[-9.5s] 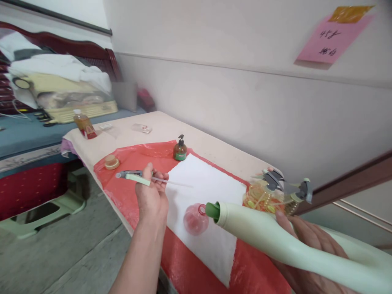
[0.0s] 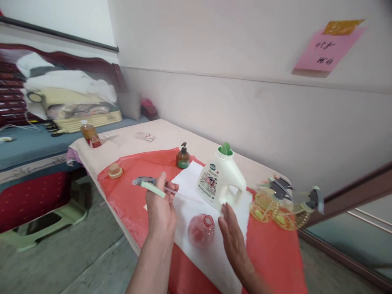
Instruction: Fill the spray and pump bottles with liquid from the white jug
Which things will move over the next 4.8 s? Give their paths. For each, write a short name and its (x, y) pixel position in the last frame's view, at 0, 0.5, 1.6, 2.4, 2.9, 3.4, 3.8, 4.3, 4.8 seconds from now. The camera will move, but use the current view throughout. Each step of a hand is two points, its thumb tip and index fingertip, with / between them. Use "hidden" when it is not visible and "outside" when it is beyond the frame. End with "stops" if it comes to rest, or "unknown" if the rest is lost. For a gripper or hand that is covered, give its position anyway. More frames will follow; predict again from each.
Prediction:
clear pink spray bottle: (202, 230) (210, 235) (283, 257) (264, 245) (258, 243) (254, 242) (255, 244) (275, 255) (313, 239)
grey and green spray trigger head with tube: (150, 185) (201, 195) (206, 203) (183, 191) (182, 191) (184, 191) (189, 190) (229, 218) (318, 220)
left hand: (165, 173)/(165, 184) (217, 193)/(211, 199) (244, 206)/(242, 212) (217, 192)/(215, 198) (217, 192)/(214, 199) (219, 193)/(215, 200) (219, 194)/(213, 197) (266, 224)/(252, 220) (267, 239)/(253, 223)
right hand: (220, 218)/(227, 203) (197, 237)/(207, 212) (237, 253)/(240, 220) (255, 243)/(237, 222) (255, 230)/(221, 229) (256, 229)/(219, 228) (251, 246)/(227, 230) (235, 252)/(244, 222) (290, 231)/(302, 220)

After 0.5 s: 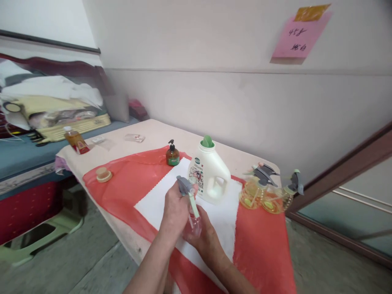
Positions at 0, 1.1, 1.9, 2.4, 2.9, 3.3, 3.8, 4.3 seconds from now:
clear pink spray bottle: (192, 226) (247, 236) (231, 228) (228, 226) (226, 227) (226, 228) (248, 236) (291, 218)
grey and green spray trigger head with tube: (187, 189) (191, 196) (168, 187) (166, 187) (168, 187) (174, 186) (214, 209) (300, 201)
left hand: (196, 186)/(192, 191) (221, 195)/(221, 200) (196, 184)/(195, 190) (195, 184)/(193, 191) (197, 184)/(195, 192) (198, 186)/(194, 190) (243, 209)/(232, 207) (247, 223)/(236, 211)
right hand: (186, 230)/(195, 205) (219, 240)/(222, 208) (231, 228)/(220, 211) (235, 217)/(206, 219) (237, 215)/(205, 219) (228, 231)/(211, 220) (219, 240)/(227, 210) (273, 214)/(285, 203)

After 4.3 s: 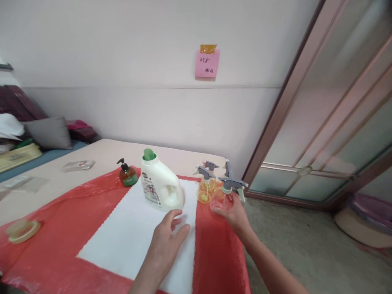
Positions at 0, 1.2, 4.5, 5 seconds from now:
left hand: (187, 223)/(183, 214) (185, 224)/(186, 221) (142, 201)/(144, 205) (127, 163)/(122, 162)
right hand: (215, 204)/(223, 191) (246, 182)/(247, 183) unknown

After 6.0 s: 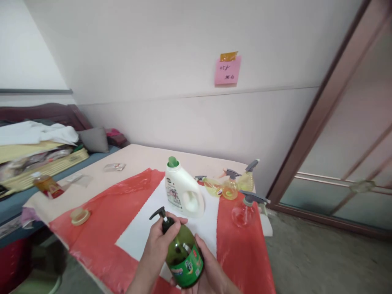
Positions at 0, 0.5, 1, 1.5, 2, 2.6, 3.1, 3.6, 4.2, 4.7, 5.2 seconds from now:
white detergent jug with green spout: (183, 189) (183, 189) (183, 189) (183, 189) (183, 189) (180, 187) (204, 209) (250, 250) (243, 239) (240, 235) (238, 234)
dark green pump bottle: (183, 255) (172, 250) (181, 244) (178, 237) stops
black pump head with white stem: (164, 217) (146, 215) (134, 216) (102, 222) (94, 221) (90, 218) (95, 218) (98, 216) stops
left hand: (180, 223)/(179, 223) (167, 214)/(168, 220) (149, 207)/(152, 209) (116, 208)/(119, 212) (113, 208)/(116, 211) (113, 206)/(118, 209) (116, 206)/(120, 208) stops
right hand: (195, 232)/(171, 255) (194, 241)/(183, 233) (187, 262)/(188, 225) (176, 257)/(186, 224) (193, 245)/(196, 224) (171, 188)/(181, 183) unknown

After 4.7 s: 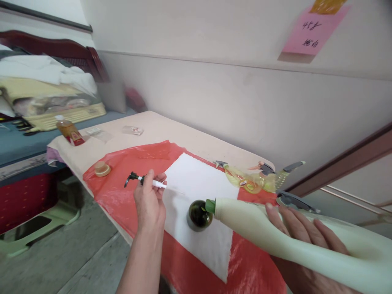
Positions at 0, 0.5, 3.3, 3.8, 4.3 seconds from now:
white detergent jug with green spout: (303, 243) (302, 241) hidden (305, 235) (300, 229)

